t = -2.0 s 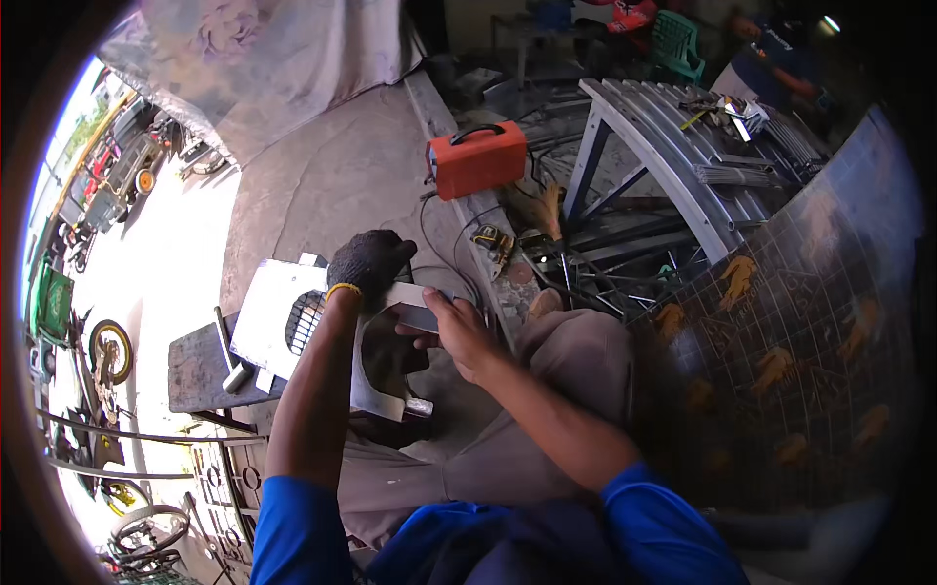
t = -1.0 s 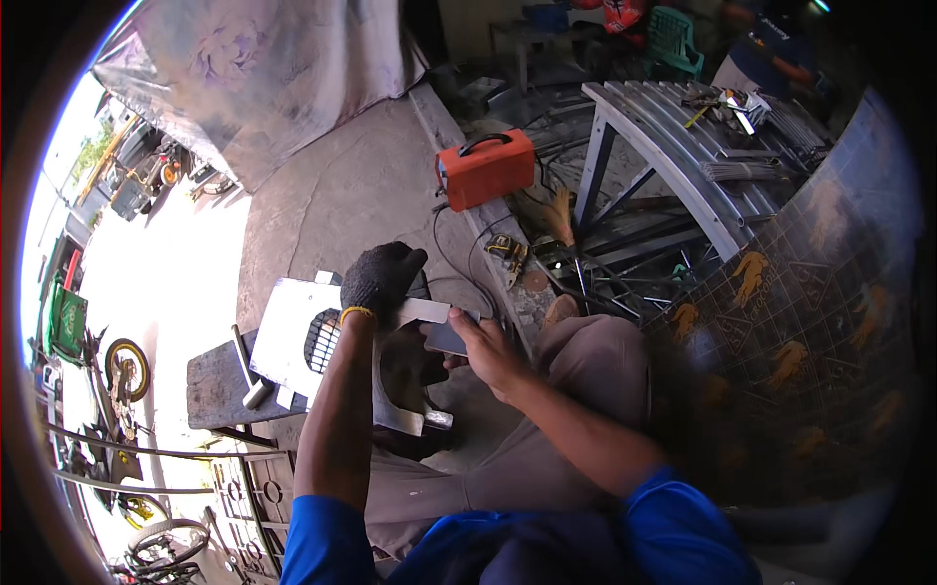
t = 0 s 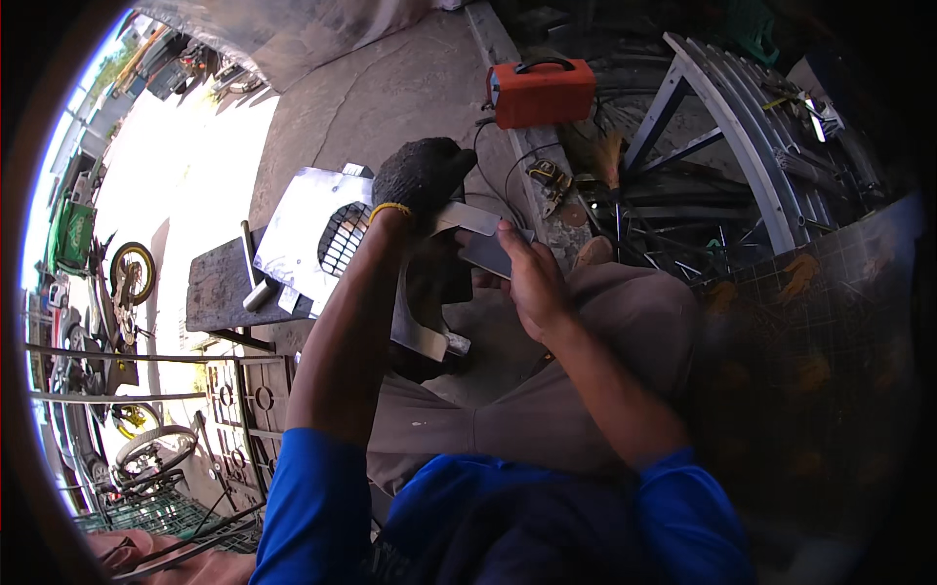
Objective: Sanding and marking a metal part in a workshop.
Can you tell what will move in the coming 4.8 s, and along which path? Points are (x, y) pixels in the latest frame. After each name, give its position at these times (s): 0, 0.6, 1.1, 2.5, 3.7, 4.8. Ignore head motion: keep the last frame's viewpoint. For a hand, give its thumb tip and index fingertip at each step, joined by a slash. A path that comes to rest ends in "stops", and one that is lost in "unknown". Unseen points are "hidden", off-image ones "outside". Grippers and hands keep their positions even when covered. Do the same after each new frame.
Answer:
right hand: (501, 223)/(470, 229) (518, 210)/(482, 223) (517, 211)/(483, 227) (505, 215)/(477, 223) stops

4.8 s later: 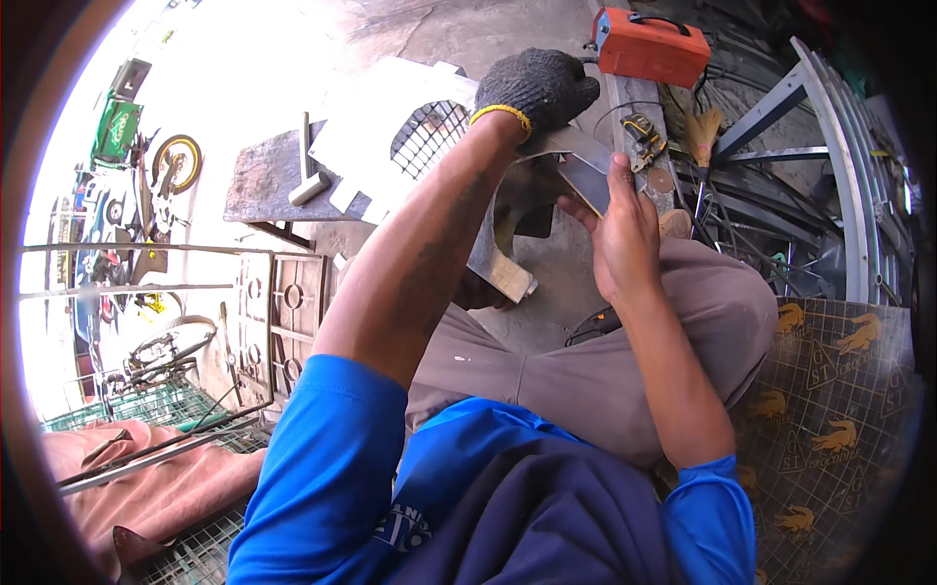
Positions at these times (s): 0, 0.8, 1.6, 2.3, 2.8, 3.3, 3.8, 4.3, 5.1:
gray sandpaper piece: (586, 181) (591, 191) (592, 186) (583, 186) (588, 187) (594, 196) (589, 192) (591, 187) (605, 195)
right hand: (620, 153)/(583, 152) (611, 168)/(581, 181) (596, 184)/(577, 176) (589, 183)/(575, 172) (595, 185)/(578, 174) (600, 193)/(587, 184) (595, 192)/(582, 180) (602, 183)/(583, 171) (610, 193)/(588, 181)

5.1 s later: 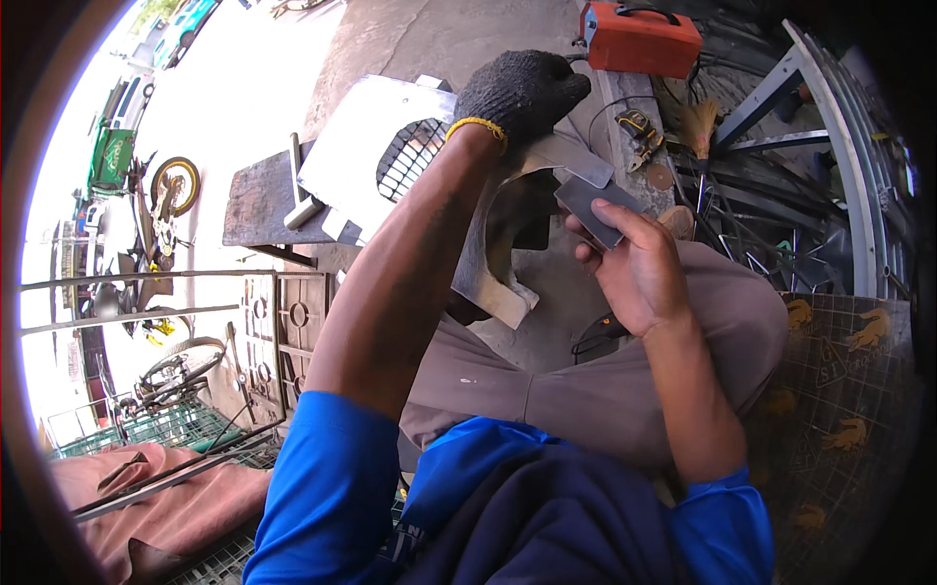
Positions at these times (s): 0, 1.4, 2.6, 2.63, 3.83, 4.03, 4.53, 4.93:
gray sandpaper piece: (594, 208) (576, 208) (598, 121) (591, 109) (548, 103) (540, 110) (525, 212) (494, 282)
left hand: (578, 85)/(551, 79) (569, 84)/(549, 81) (463, 109)/(450, 84) (466, 108)/(453, 86) (472, 109)/(459, 99) (472, 108)/(459, 100) (479, 108)/(467, 103) (479, 99)/(454, 99)
right hand: (600, 205)/(576, 194) (586, 205)/(559, 198) (608, 121)/(599, 96) (603, 127)/(596, 97) (493, 208)/(529, 96) (501, 179)/(520, 93) (544, 221)/(502, 187) (508, 310)/(490, 266)

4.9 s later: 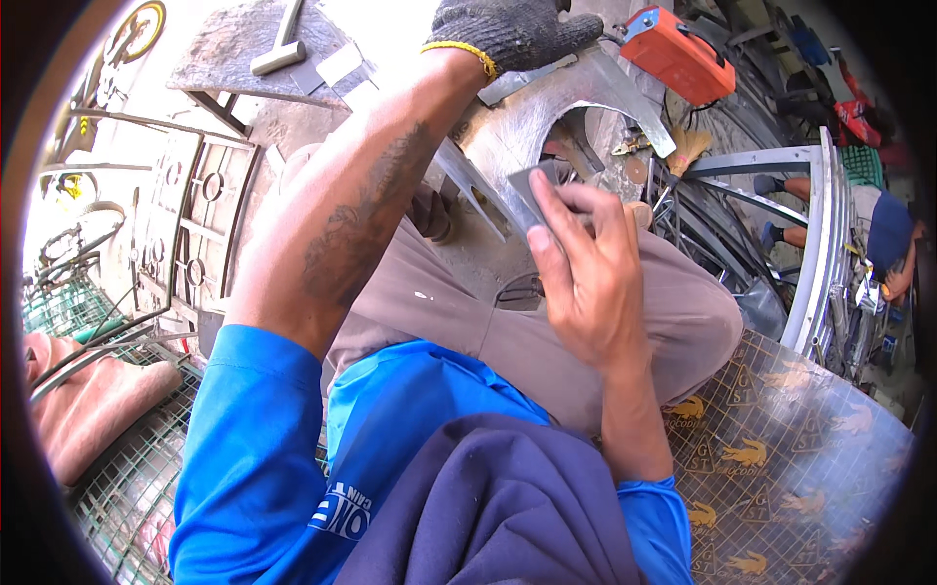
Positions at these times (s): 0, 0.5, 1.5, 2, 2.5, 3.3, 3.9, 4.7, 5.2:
silver sheet-metal part with mesh window: (498, 66) (504, 68) (499, 65) (501, 65) (507, 62) (519, 86) stops
gray sandpaper piece: (536, 193) (545, 189) (538, 186) (527, 149) (532, 204) (498, 240) (487, 224) (473, 289) (477, 275)
left hand: (595, 25)/(553, 10) (600, 23)/(557, 8) (598, 24)/(554, 10) (599, 24)/(558, 8) (602, 38)/(563, 26) (608, 52)/(566, 36) (607, 51)/(569, 36) (611, 51)/(569, 34) (613, 56)/(570, 38)
right hand: (538, 229)/(540, 175) (544, 231)/(552, 176) (525, 226)/(541, 171) (513, 190)/(533, 140) (519, 255)/(538, 203) (493, 287)/(501, 227) (486, 270)/(491, 214) (476, 311)/(480, 265) (472, 303)/(485, 252)

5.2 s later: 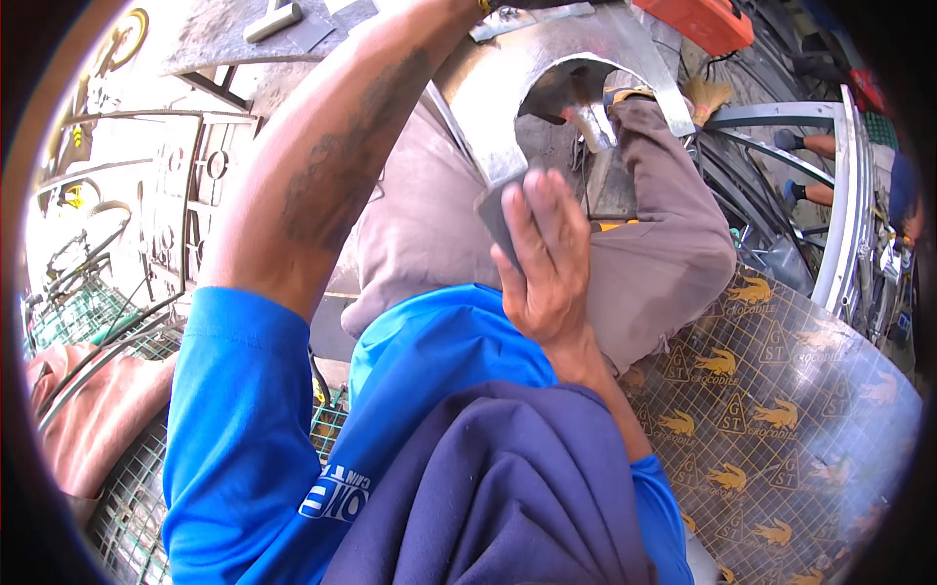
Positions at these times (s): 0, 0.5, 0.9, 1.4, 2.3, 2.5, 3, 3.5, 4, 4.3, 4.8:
silver sheet-metal part with mesh window: (524, 20) (523, 18) (520, 16) (509, 12) (504, 11) (507, 10) (506, 8) (503, 14) (506, 10) (497, 20) (512, 19)
gray sandpaper piece: (501, 214) (488, 172) (485, 127) (506, 91) (515, 90) (535, 73) (577, 47) (527, 89) (599, 80) (731, 147) (685, 115)
right hand: (497, 246)/(508, 187) (484, 225)/(499, 152) (488, 189)/(495, 113) (513, 138)/(518, 74) (531, 119)/(541, 60) (540, 102)/(560, 43) (556, 89)/(575, 45) (547, 115)/(561, 60) (602, 109)/(610, 68) (744, 168)/(735, 145) (651, 89)/(683, 89)

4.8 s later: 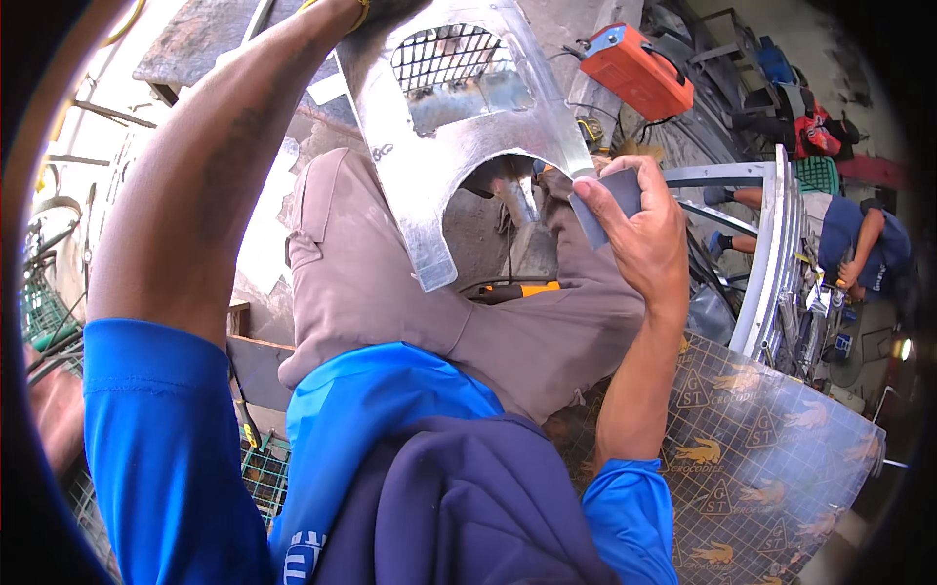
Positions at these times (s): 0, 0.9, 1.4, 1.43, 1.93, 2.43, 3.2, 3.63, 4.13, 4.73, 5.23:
gray sandpaper piece: (608, 203) (579, 168) (637, 178) (640, 176) (613, 171) (622, 170) (585, 191) (637, 216) (600, 215) (579, 200) (602, 210)
right hand: (579, 181)/(610, 177) (564, 143)/(589, 126) (646, 165)/(662, 130) (650, 163)/(666, 131) (641, 155)/(654, 146) (651, 164)/(658, 140) (572, 206)/(583, 192) (612, 225)/(631, 202) (585, 237)/(581, 204) (581, 237)/(572, 208) (595, 236)/(579, 210)

